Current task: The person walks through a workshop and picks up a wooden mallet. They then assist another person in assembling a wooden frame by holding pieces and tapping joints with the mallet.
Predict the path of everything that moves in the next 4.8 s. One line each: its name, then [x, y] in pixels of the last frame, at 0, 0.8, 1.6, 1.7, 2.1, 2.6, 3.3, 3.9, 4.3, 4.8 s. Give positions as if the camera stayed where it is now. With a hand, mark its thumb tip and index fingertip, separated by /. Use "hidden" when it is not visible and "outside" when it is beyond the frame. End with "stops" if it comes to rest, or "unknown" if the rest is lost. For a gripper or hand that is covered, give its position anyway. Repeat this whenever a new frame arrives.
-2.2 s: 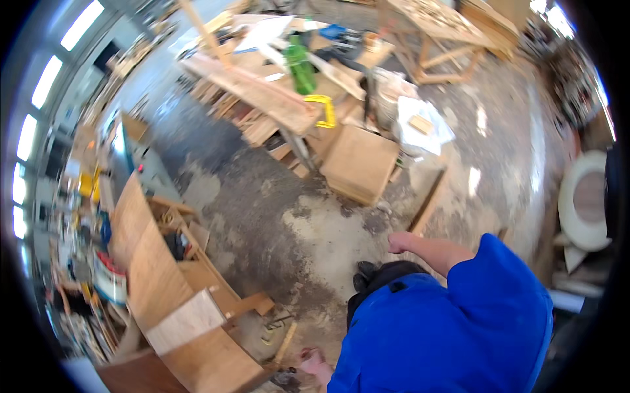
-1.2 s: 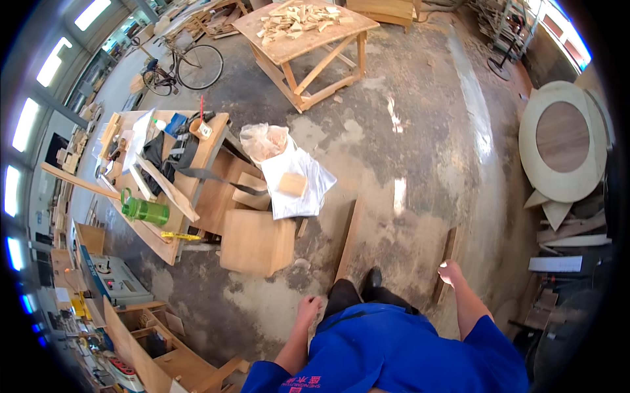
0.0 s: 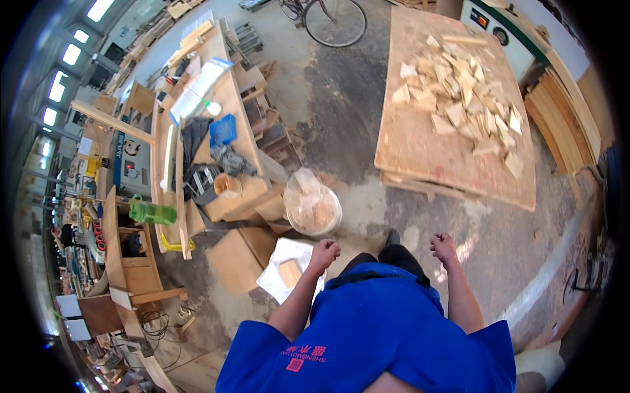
wooden mallet-like handle with a central hole: hidden hidden hidden hidden hidden [269, 72] [278, 68] [275, 42] [263, 42] [287, 71]
left hand: [338, 245]/[339, 245] [293, 93]/[288, 90] [237, 57]/[230, 58] [233, 56]/[226, 58] [230, 50]/[219, 51] [225, 50]/[214, 49] [225, 52]/[213, 52] [236, 44]/[225, 46] [269, 47]/[272, 58] [293, 79]/[295, 87]
right hand: [433, 237]/[433, 235] [447, 201]/[450, 213] [381, 88]/[387, 95] [374, 73]/[380, 79] [319, 42]/[321, 43] [287, 69]/[290, 69] [293, 67]/[296, 67] [292, 34]/[296, 35] [270, 30]/[279, 32] [281, 52]/[288, 65]

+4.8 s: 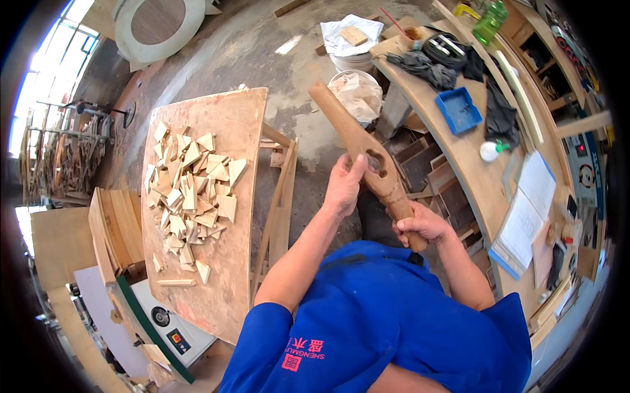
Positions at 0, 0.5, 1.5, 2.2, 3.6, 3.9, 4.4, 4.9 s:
wooden mallet-like handle with a central hole: [372, 163] [328, 46] [268, 5] outside outside outside outside outside
left hand: [364, 156]/[365, 155] [336, 47]/[332, 48] [262, 4]/[268, 9] outside outside outside stops
right hand: [400, 226]/[391, 213] [353, 75]/[349, 78] [273, 3]/[278, 7] outside outside outside outside outside

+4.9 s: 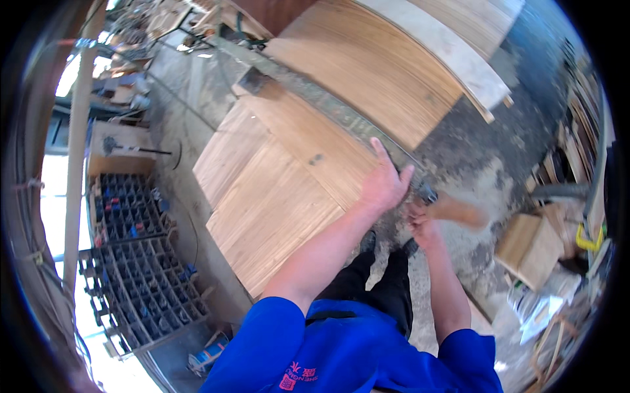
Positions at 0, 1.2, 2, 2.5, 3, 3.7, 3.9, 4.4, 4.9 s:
wooden mallet-like handle with a central hole: [443, 208] [433, 212] [422, 199] [418, 202] [426, 196] [460, 205] [478, 208] [484, 208] [474, 216]
left hand: [409, 168]/[367, 142] [406, 170]/[363, 143] [400, 170]/[359, 141] [377, 168]/[348, 140] [352, 148]/[324, 132] [377, 162]/[348, 138] [379, 159]/[346, 135] [390, 164]/[353, 138] [396, 164]/[357, 137]
right hand: [416, 215]/[409, 204] [432, 218]/[427, 209] [438, 215]/[429, 213] [408, 250]/[413, 251] [416, 206]/[422, 196] [430, 218]/[440, 210] [440, 219]/[462, 213] [444, 218]/[475, 209] [460, 222]/[444, 201]

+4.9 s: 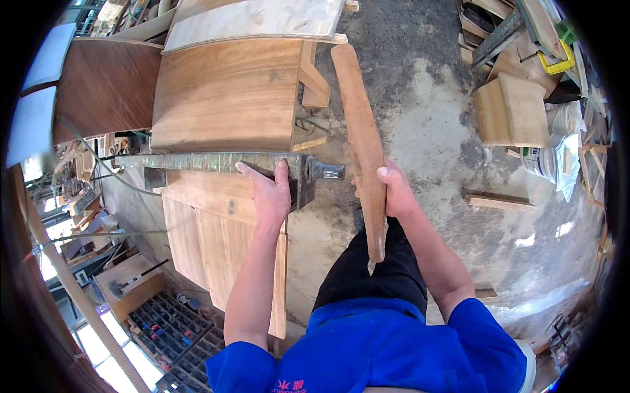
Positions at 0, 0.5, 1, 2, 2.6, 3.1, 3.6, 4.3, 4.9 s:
wooden mallet-like handle with a central hole: [368, 165] [365, 171] [343, 162] [339, 177] [344, 166] [262, 236] [345, 169] [307, 173] [331, 154]
left hand: [283, 163]/[237, 166] [286, 161]/[238, 165] [289, 162]/[238, 165] [289, 158]/[241, 165] [292, 156]/[244, 162] [290, 149]/[247, 156] [289, 149]/[245, 155] stops
right hand: [381, 170]/[357, 158] [388, 168]/[363, 159] [352, 189]/[360, 148] [361, 132]/[346, 123] [342, 135]/[338, 121] [333, 226]/[323, 215] [358, 109]/[345, 113] [357, 218]/[333, 204] [360, 122]/[336, 114]

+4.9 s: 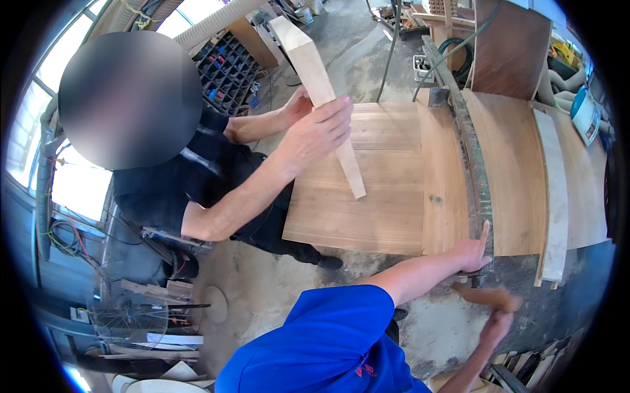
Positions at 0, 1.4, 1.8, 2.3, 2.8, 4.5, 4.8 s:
left hand: [488, 260]/[484, 220] [379, 252]/[380, 236] stops
right hand: [499, 311]/[502, 292] [486, 293]/[473, 290] stops

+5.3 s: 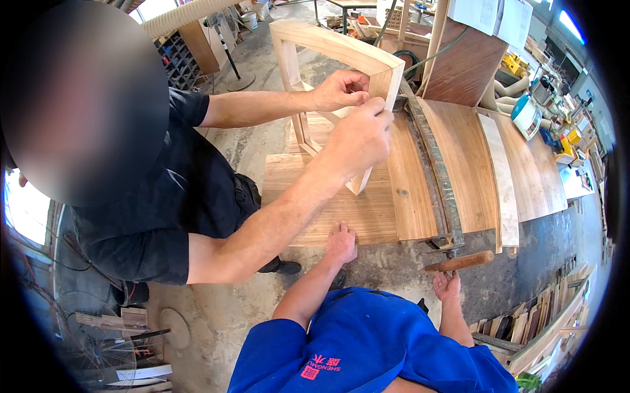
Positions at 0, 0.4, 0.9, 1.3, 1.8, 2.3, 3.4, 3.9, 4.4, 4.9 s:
left hand: [351, 247]/[350, 235] [351, 247]/[350, 235] [352, 246]/[350, 235] [353, 242]/[338, 217] unknown
right hand: [455, 269]/[443, 270] [455, 269]/[443, 269] [453, 270]/[442, 270] [451, 275]/[446, 275] [451, 272]/[444, 272] [450, 276]/[444, 272] [449, 274]/[444, 272] [449, 275]/[444, 273] [450, 275]/[445, 273] [441, 278]/[435, 277]

